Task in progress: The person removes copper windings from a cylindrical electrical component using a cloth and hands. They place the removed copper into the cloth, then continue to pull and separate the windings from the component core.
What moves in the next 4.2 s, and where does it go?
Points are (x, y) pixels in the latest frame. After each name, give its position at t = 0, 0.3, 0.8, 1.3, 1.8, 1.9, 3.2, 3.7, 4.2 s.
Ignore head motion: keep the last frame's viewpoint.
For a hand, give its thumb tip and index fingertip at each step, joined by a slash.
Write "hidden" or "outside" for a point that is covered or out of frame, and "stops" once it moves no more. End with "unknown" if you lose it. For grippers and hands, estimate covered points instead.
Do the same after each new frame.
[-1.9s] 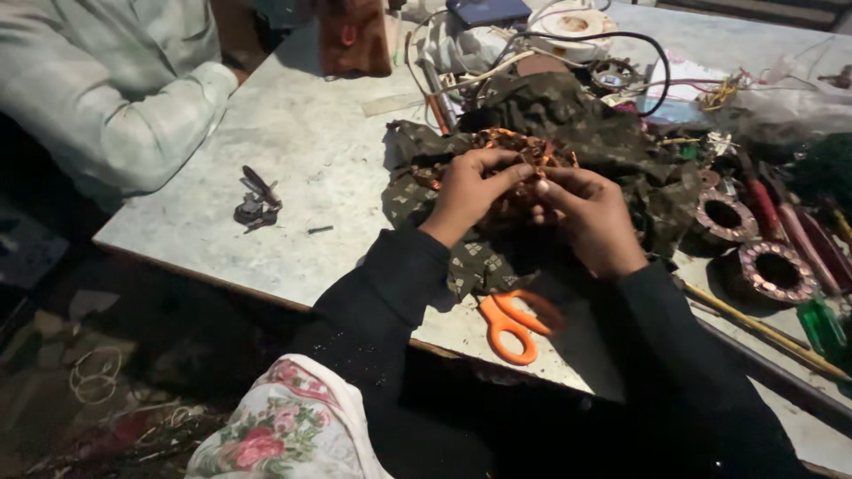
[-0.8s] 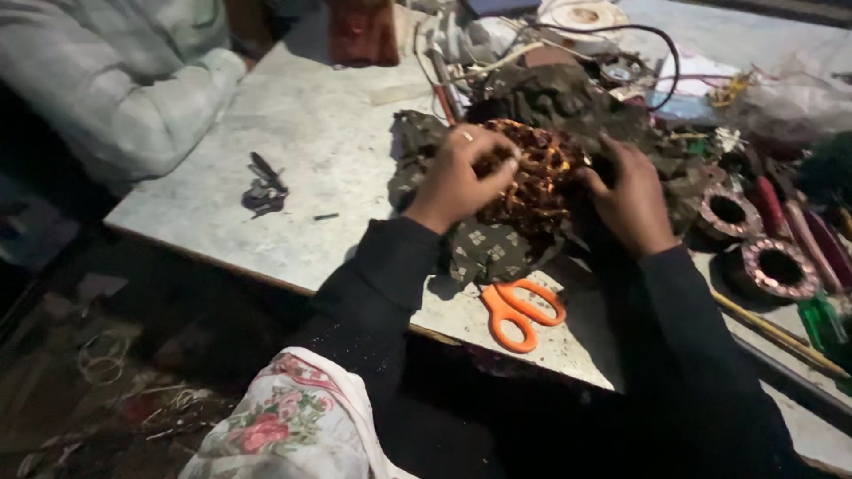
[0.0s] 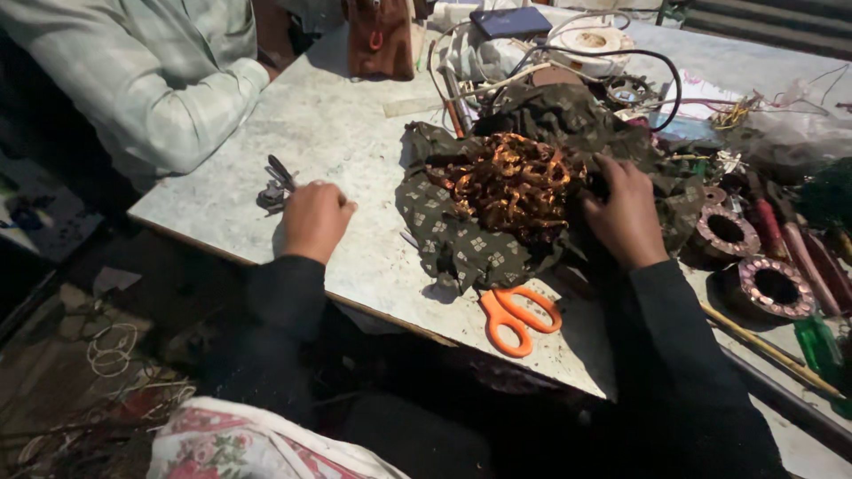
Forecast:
dark green patterned cloth: (532, 193) (532, 193) (532, 193) (532, 193) (532, 193) (532, 193) (519, 175) (519, 155) (542, 172)
pile of copper winding scraps: (513, 184) (513, 184) (513, 184) (513, 184) (513, 184) (513, 184) (513, 184) (506, 140) (523, 169)
left hand: (357, 207)/(340, 204) (363, 173)/(351, 171) (421, 168)/(422, 149) (307, 218)/(302, 209) (395, 239)/(388, 237) (395, 235)/(385, 234) (383, 201)/(378, 187) (441, 160)/(433, 153) (430, 121)/(430, 113)
right hand: (585, 199)/(599, 156) (584, 202)/(599, 158) (578, 192)/(602, 155) (577, 191)/(596, 156) (577, 194)/(594, 157) (576, 194)/(594, 157) (489, 263)/(464, 239) (578, 169)/(577, 161) (505, 254)/(485, 229)

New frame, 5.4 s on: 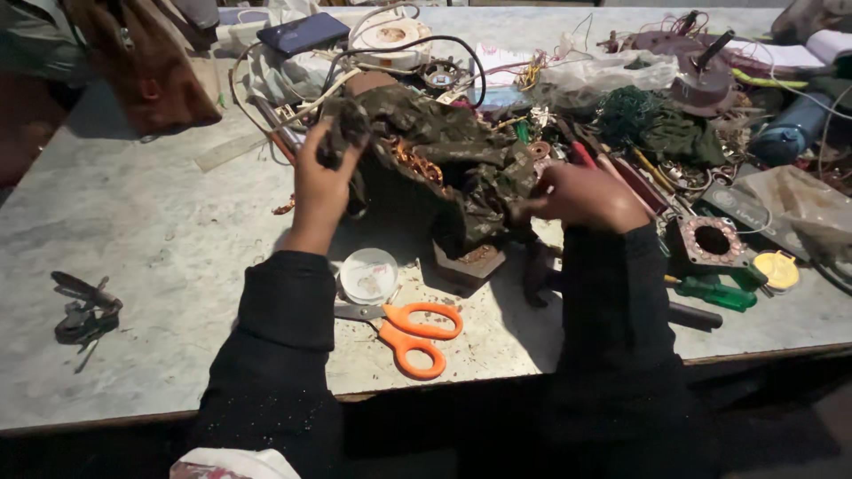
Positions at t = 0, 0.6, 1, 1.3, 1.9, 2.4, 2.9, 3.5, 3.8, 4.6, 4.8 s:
dark green patterned cloth: (433, 160) (435, 176) (381, 160) (392, 156) (393, 163) (385, 189) (379, 185) (371, 169) (383, 168) (384, 185) (399, 158)
pile of copper winding scraps: (413, 160) (414, 181) hidden hidden hidden hidden hidden hidden hidden hidden hidden
left hand: (360, 144)/(345, 121) (343, 127)/(331, 118) (401, 146)/(388, 109) (409, 189)/(359, 94) (381, 152)/(367, 139) (372, 161)/(363, 145) (398, 173)/(375, 116) (388, 148)/(362, 135) (386, 151)/(352, 146) (419, 194)/(361, 111) (425, 221)/(346, 107)
right hand: (518, 210)/(532, 193) (531, 116)/(527, 113) (382, 224)/(396, 144) (429, 163)/(430, 124) (442, 106)/(439, 72) (452, 143)/(457, 130) (397, 163)/(390, 139) (398, 217)/(385, 128) (438, 158)/(415, 117) (380, 188)/(384, 118) (387, 171)/(398, 125)

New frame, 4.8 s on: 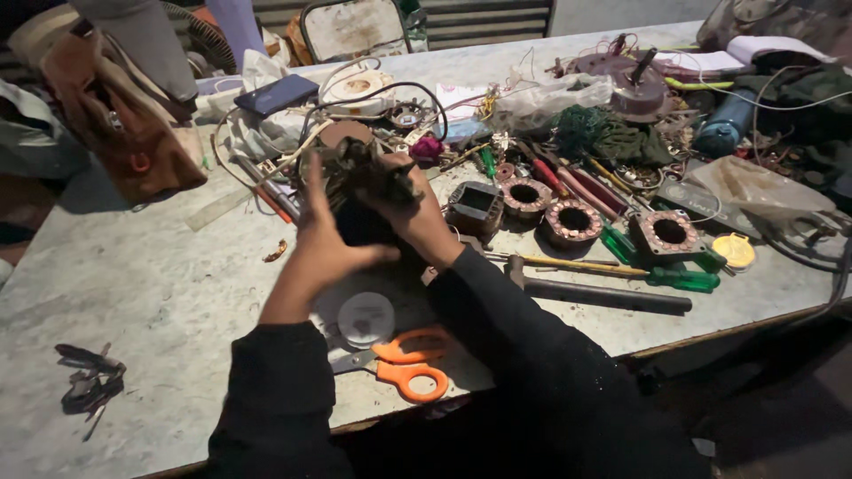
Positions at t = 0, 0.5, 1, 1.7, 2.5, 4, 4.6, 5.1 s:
dark green patterned cloth: (366, 193) (345, 227) (342, 224) (365, 253) (376, 245) (344, 219) (347, 209) (347, 221)
thin piece of tie wire: (435, 253) (435, 253) (443, 205) (452, 147) hidden hidden hidden hidden
left hand: (395, 246)/(312, 154) (349, 208)/(339, 194) (333, 209)/(329, 196) (365, 221)/(374, 210) (376, 191)/(364, 150) (340, 208)/(321, 190) (356, 218)/(336, 207) (355, 226)/(355, 208)
right hand: (356, 206)/(361, 164) (400, 228)/(373, 181) (449, 214)/(453, 217) (456, 133)/(459, 120) (387, 206)/(372, 185) (393, 246)/(393, 230) (348, 280)/(341, 269) (364, 284)/(343, 268)

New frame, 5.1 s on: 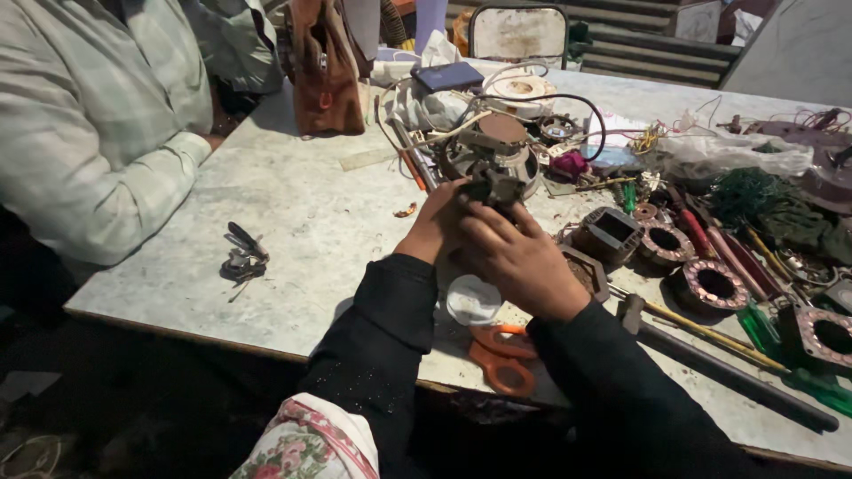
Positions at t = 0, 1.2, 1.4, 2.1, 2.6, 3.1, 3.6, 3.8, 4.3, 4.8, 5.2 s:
dark green patterned cloth: (486, 202) (483, 230) (489, 237) (499, 242) (493, 244) (482, 240) (484, 235) (488, 233) (510, 249) (506, 252) (497, 242)
left hand: (487, 209)/(491, 193) (484, 203)/(481, 193) (494, 213)/(489, 204) (501, 217)/(500, 214) (491, 202)/(494, 201) (491, 194)/(496, 200) (483, 195)/(487, 178) (488, 197)/(492, 179) (521, 233)/(527, 217) (517, 226)/(521, 215) (501, 203)/(503, 193)
right hand: (486, 263)/(472, 242) (498, 206)/(499, 196) (505, 203)/(509, 193) (502, 197)/(522, 180) (488, 223)/(505, 188) (495, 215)/(513, 206) (492, 221)/(501, 214) (507, 208)/(514, 203) (517, 201)/(508, 201) (513, 195)/(510, 188) (506, 196)/(514, 197)

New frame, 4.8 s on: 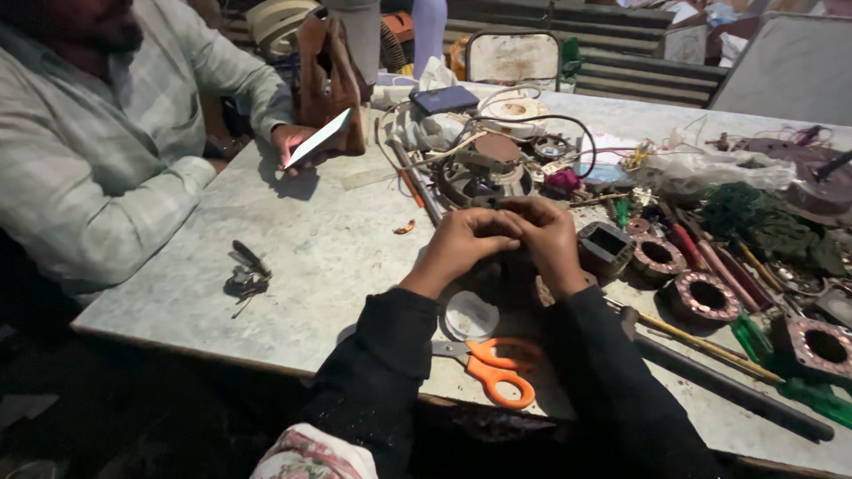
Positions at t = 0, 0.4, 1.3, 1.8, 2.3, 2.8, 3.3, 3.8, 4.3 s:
dark green patterned cloth: (503, 269) (494, 260) (490, 257) (492, 261) (498, 257) (500, 256) (494, 245) (491, 250) (491, 251)
left hand: (512, 244)/(515, 233) (497, 222)/(499, 213) (494, 228)/(498, 207) (493, 229)/(504, 221) (494, 234)/(492, 217) (494, 234)/(492, 223) (496, 248)/(501, 232) (498, 220)/(491, 214) (499, 224)/(493, 218)

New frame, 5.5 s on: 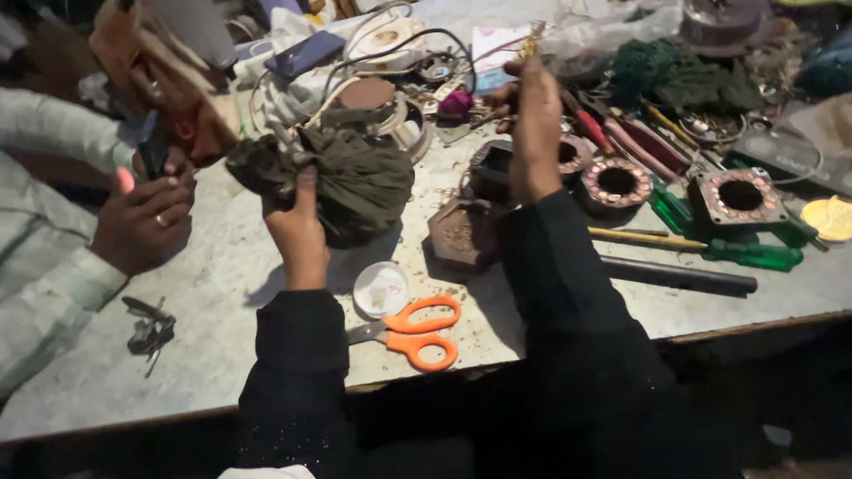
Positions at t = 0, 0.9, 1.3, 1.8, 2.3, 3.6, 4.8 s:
dark green patterned cloth: (335, 180) (446, 113) (446, 123) stops
orange-handled scissors: (387, 330) (387, 330) (387, 330) (387, 330) (395, 340) (326, 245) (324, 241)
small round white plastic container: (382, 289) (382, 289) (329, 256) (288, 237) stops
hexagonal metal block: (463, 236) (463, 236) (463, 236) (463, 236) (466, 249) (434, 279) (445, 290)
round stator with copper windings: (570, 156) (570, 156) (570, 156) (570, 156) (570, 156) (570, 156) (507, 116)
left hand: (313, 169)/(297, 161) (415, 254)/(410, 200) (356, 276)/(359, 235) (427, 288)/(429, 266) (423, 306)/(422, 294) (367, 224)/(363, 210) (417, 219)/(418, 253)
right hand: (534, 67)/(507, 71) (458, 145)/(467, 128) (439, 194)/(449, 184) (445, 218)/(453, 208) (444, 218)/(450, 207) (456, 175)/(462, 153) (500, 156)/(525, 69)

